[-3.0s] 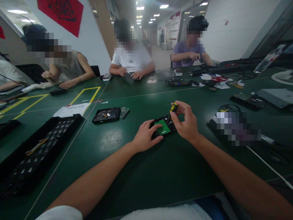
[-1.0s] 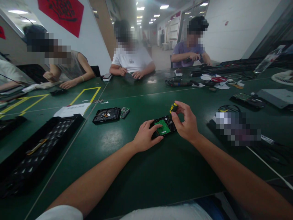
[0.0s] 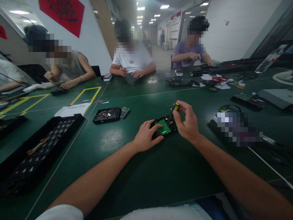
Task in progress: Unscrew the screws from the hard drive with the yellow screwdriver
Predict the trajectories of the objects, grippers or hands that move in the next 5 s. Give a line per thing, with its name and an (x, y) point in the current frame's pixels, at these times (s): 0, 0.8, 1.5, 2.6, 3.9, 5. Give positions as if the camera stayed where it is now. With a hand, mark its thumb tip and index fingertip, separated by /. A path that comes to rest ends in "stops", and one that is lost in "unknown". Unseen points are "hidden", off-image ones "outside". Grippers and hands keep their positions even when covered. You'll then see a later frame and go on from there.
right hand: (174, 112)/(176, 101) (174, 113)/(177, 102) (174, 113)/(174, 102) (173, 113)/(175, 102) (169, 114)/(170, 104) (173, 113)/(172, 100)

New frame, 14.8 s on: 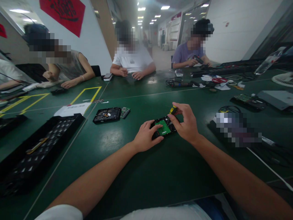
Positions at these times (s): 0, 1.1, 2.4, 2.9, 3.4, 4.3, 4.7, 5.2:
right hand: (171, 115)/(173, 103) (172, 116)/(171, 103) (173, 115)/(172, 101) (174, 110)/(170, 106) (171, 105)/(166, 108) (170, 105)/(168, 107) (168, 105)/(168, 105) (167, 106)/(171, 107)

